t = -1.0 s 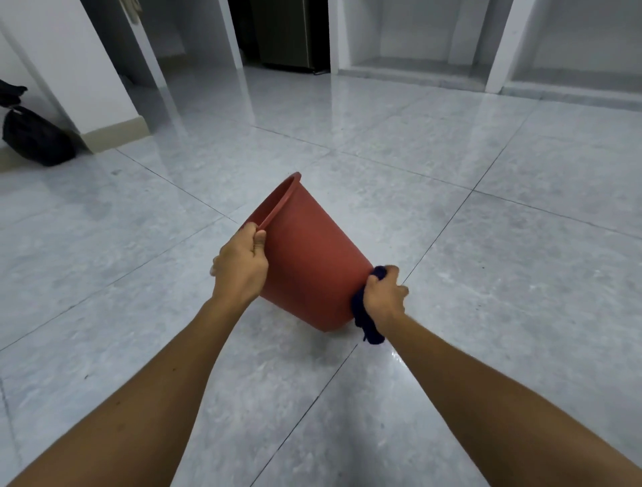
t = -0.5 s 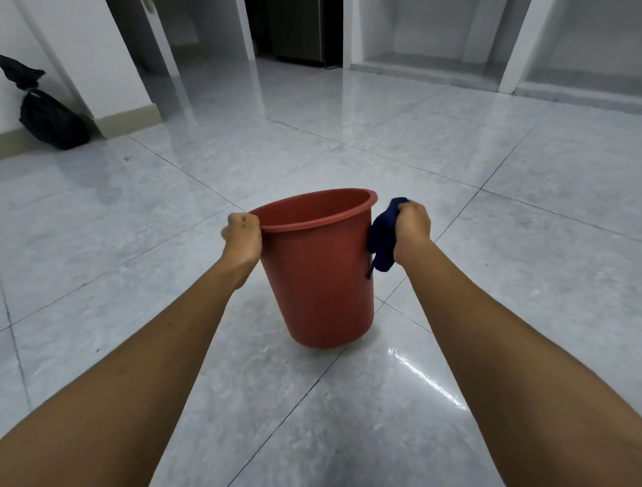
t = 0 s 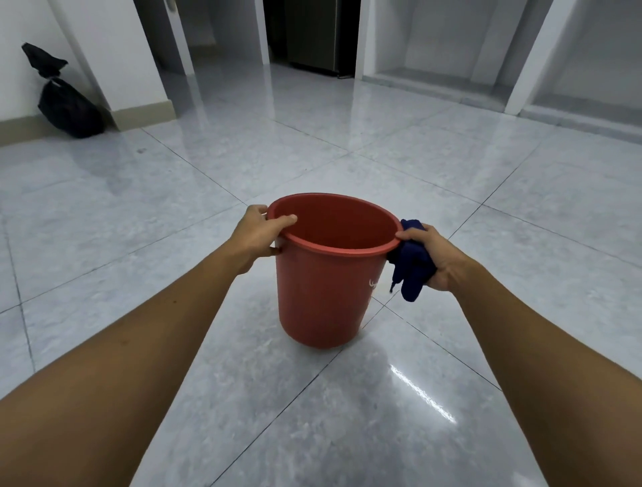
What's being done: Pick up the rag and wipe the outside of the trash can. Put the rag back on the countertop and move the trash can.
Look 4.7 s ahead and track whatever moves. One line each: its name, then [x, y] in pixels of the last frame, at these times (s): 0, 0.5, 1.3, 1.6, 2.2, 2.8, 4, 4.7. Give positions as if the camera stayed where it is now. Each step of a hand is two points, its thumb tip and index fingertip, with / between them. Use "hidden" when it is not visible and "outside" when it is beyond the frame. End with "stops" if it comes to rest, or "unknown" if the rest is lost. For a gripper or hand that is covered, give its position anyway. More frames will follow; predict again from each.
red plastic trash can: [329, 269] [337, 259] [343, 267] [344, 265] [347, 193] stops
dark blue rag: [411, 261] [420, 274] [435, 274] [430, 264] outside hidden hidden hidden
left hand: [293, 217]/[278, 213] [290, 244]/[287, 230] [293, 248]/[292, 227] [286, 235]/[270, 218] outside unknown
right hand: [393, 236]/[394, 229] [404, 257]/[405, 239] [429, 254]/[426, 254] [424, 245]/[424, 244] outside unknown

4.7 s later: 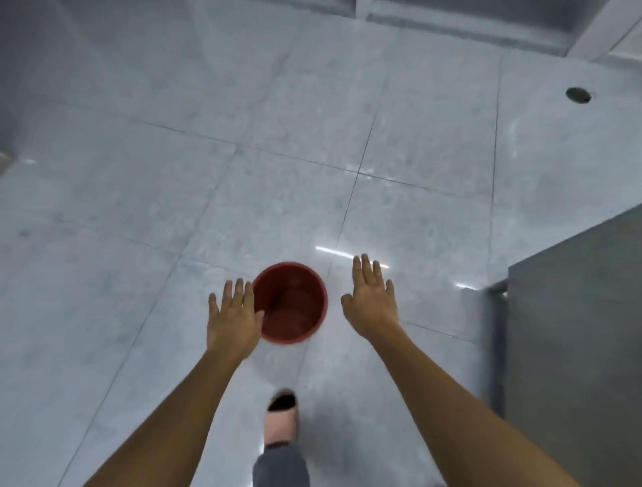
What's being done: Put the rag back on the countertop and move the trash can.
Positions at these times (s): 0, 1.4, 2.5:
red plastic trash can: [289, 302] outside outside
left hand: [260, 306]/[247, 279] outside outside
right hand: [352, 293]/[361, 257] outside outside

